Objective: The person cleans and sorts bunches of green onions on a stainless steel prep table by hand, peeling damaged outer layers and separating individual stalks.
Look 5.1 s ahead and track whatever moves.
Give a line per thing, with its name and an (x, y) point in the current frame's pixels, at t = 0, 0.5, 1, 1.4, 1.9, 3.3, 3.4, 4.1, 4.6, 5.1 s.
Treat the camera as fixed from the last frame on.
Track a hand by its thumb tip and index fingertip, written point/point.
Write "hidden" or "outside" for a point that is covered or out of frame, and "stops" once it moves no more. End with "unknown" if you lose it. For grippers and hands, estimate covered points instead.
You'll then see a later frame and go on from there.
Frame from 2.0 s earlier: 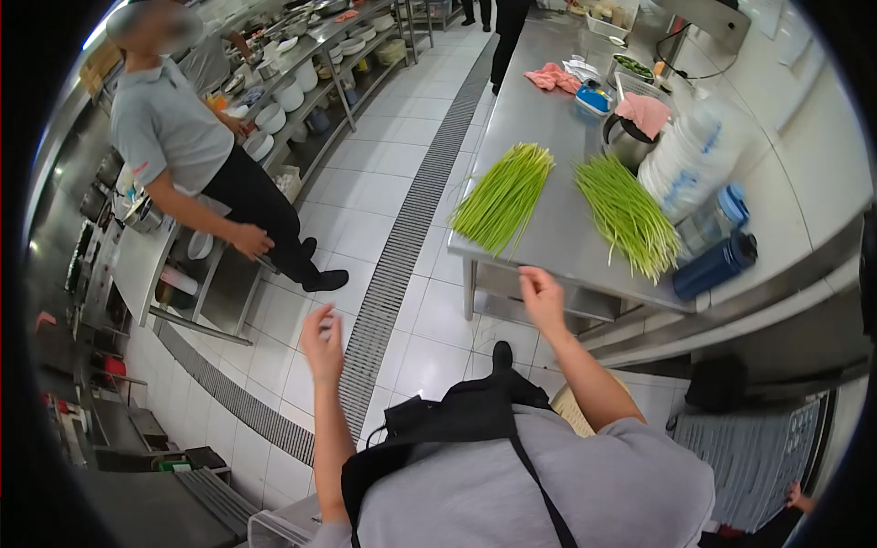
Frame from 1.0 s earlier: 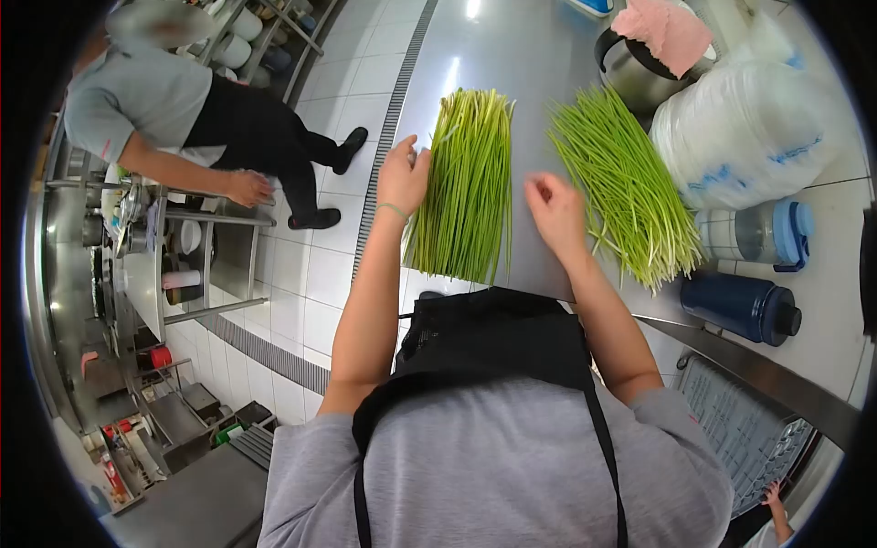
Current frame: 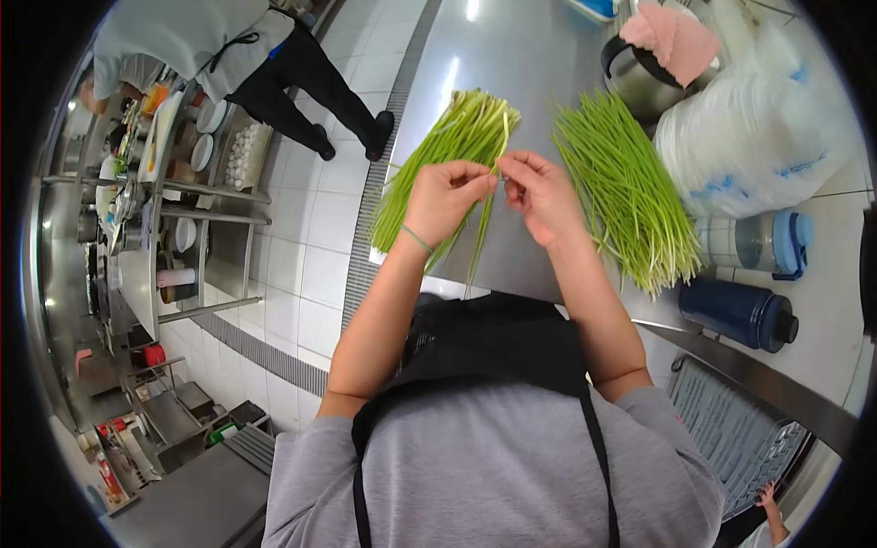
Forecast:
small handful of green onion stalks: (486, 178) (456, 191) (437, 195) (415, 207) (431, 198) (400, 183) (400, 185) (418, 180) (408, 177) (418, 181)
left hand: (492, 176)/(492, 176) (459, 185)/(463, 182) (437, 197)/(448, 194) (411, 192)/(422, 189) (452, 173)/(446, 199) (435, 168)/(437, 174) (436, 168)/(442, 175) (455, 176)/(451, 167) (448, 169)/(452, 172) (454, 181)/(455, 179)
right hand: (506, 157)/(501, 160) (477, 179)/(472, 174) (457, 169)/(456, 172) (529, 136)/(535, 138) (515, 185)/(520, 191) (514, 125)/(511, 127) (493, 141)/(488, 143) (463, 163)/(464, 166) (472, 158)/(469, 160) (478, 159)/(474, 164)

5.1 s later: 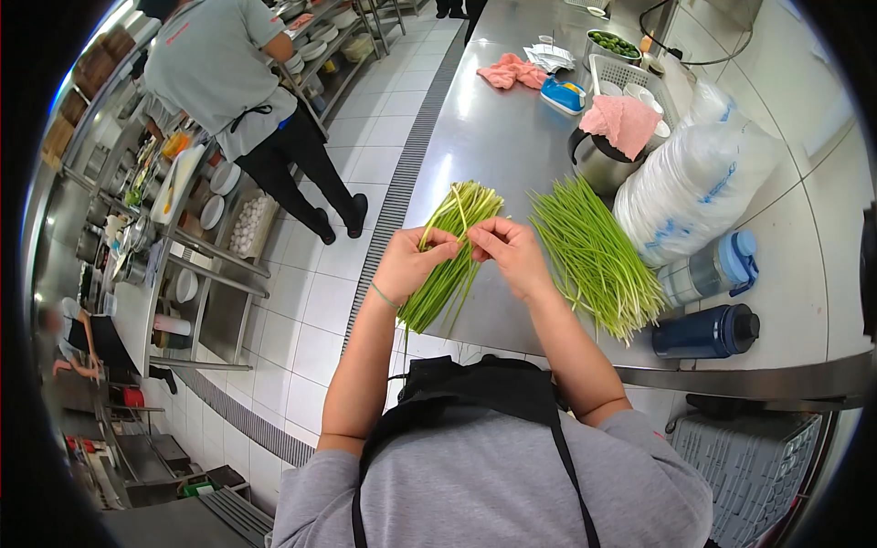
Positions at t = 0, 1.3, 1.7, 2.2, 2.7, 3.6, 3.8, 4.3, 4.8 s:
small handful of green onion stalks: (430, 242) (420, 238) (431, 238) (385, 256) (406, 266) (435, 254) (444, 244) (455, 236) (442, 240)
left hand: (457, 242)/(457, 242) (453, 231)/(452, 236) (461, 234)/(462, 237) (388, 230)/(389, 245) (428, 248)/(433, 255) (465, 244)/(459, 243) (477, 239)/(470, 237) (480, 226)/(482, 235) (474, 233)/(472, 236)
right hand: (474, 226)/(471, 232) (500, 210)/(498, 213) (483, 203)/(480, 209) (510, 228)/(510, 232) (454, 259)/(447, 259) (507, 225)/(503, 222) (507, 222)/(501, 217) (497, 209)/(494, 212) (527, 188)/(526, 193)

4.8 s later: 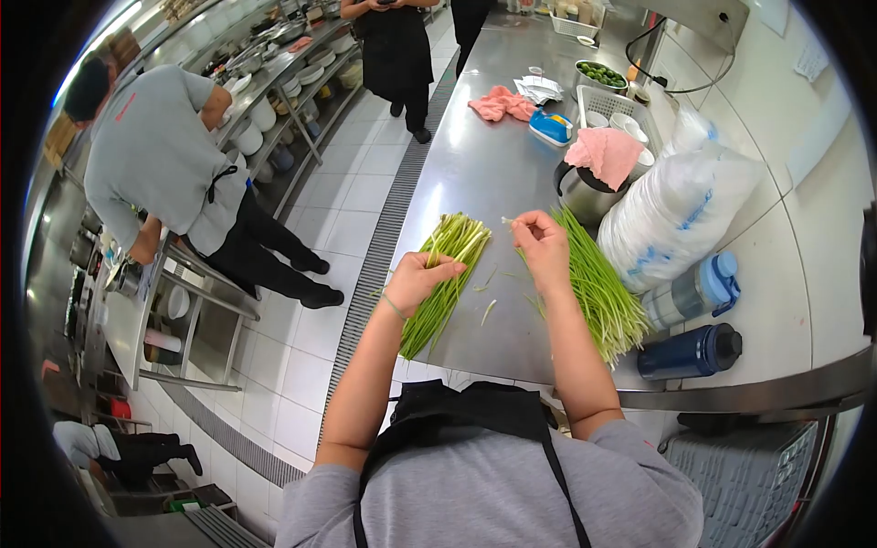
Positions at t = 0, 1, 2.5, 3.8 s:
small handful of green onion stalks: (432, 270) (423, 264) (423, 291) (418, 285)
left hand: (463, 264)/(460, 267) (450, 252)/(453, 255) (446, 282)/(446, 283) (433, 272)/(436, 278)
right hand: (513, 221)/(512, 226) (471, 229)/(466, 229) (495, 235)/(496, 240) (466, 262)/(461, 253)

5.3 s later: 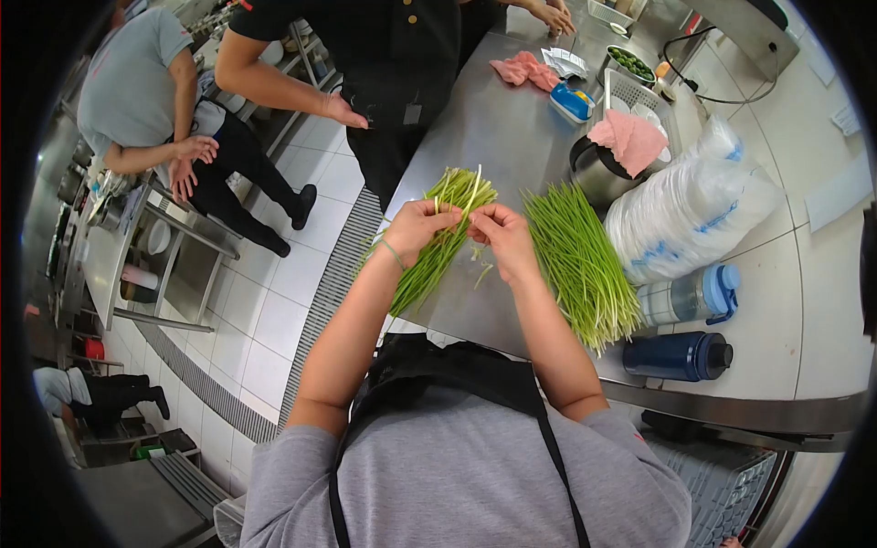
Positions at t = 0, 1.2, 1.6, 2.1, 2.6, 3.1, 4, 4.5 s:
left hand: (458, 211)/(459, 211) (452, 199)/(458, 210) (453, 213)/(455, 222) (443, 211)/(447, 222) (466, 205)/(473, 211) (476, 214)/(481, 210) (481, 194)/(492, 185) (454, 197)/(467, 172)
right hand: (473, 210)/(471, 213) (496, 195)/(495, 196) (519, 200)/(522, 195) (503, 211)/(502, 202) (504, 186)/(496, 187) (516, 192)/(506, 189) (469, 209)/(470, 212) (492, 192)/(492, 188)

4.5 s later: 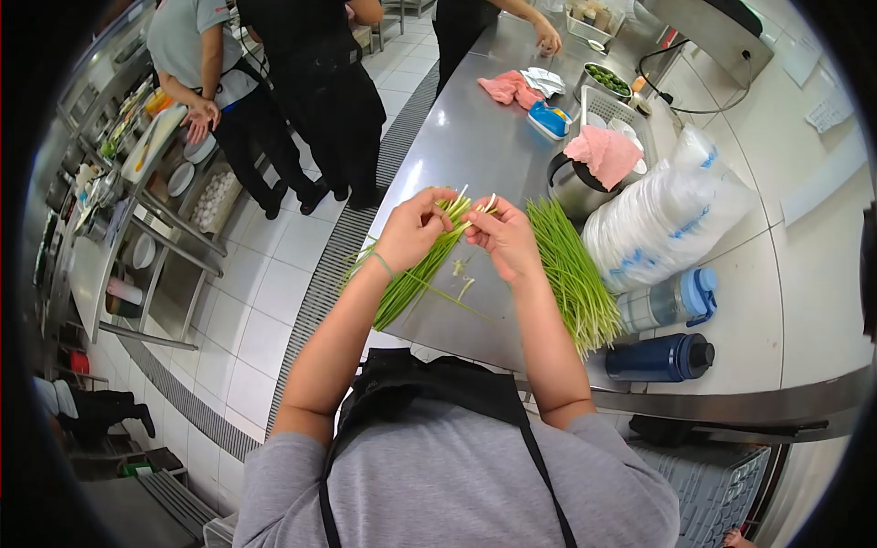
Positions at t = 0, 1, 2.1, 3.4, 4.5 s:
small handful of green onion stalks: (438, 237) (527, 223) (494, 225) (536, 254) (562, 266)
left hand: (437, 212)/(449, 189) (401, 269)/(402, 265) (463, 235)/(467, 246) (496, 200)/(500, 195) (534, 214)/(536, 205)
right hand: (473, 207)/(473, 203) (582, 208)/(577, 201) (536, 209)/(539, 202) (530, 257)/(537, 236) (604, 284)/(607, 281)

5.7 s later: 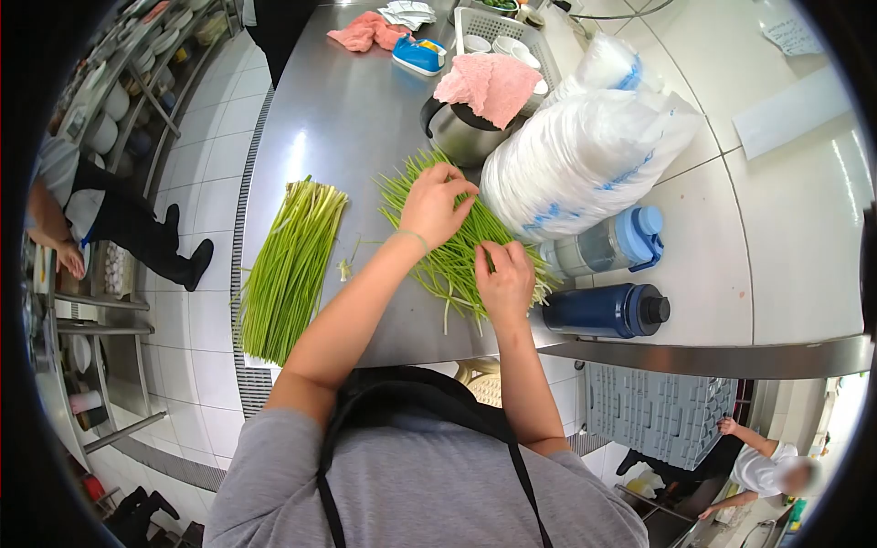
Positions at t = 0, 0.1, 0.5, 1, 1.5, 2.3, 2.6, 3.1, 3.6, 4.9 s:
small handful of green onion stalks: (473, 233) (474, 233) (487, 234) (491, 231) (487, 227) (499, 246) (482, 228) hidden hidden hidden
left hand: (469, 196)/(471, 187) (472, 201)/(475, 191) (475, 212)/(486, 204) (482, 230)/(487, 225) (384, 253)/(376, 246) (502, 233)/(498, 231) (385, 252)/(380, 247) (282, 254)/(278, 238) (285, 259)/(279, 255) (254, 305)/(264, 311)
right hand: (482, 248)/(487, 243) (486, 248)/(490, 244) (503, 233)/(508, 235) (496, 230)/(498, 230) (517, 241)/(522, 241) (514, 244)/(518, 240) (510, 234)/(514, 230) (412, 261)/(408, 243) (317, 252)/(323, 249) (350, 263)/(346, 258)

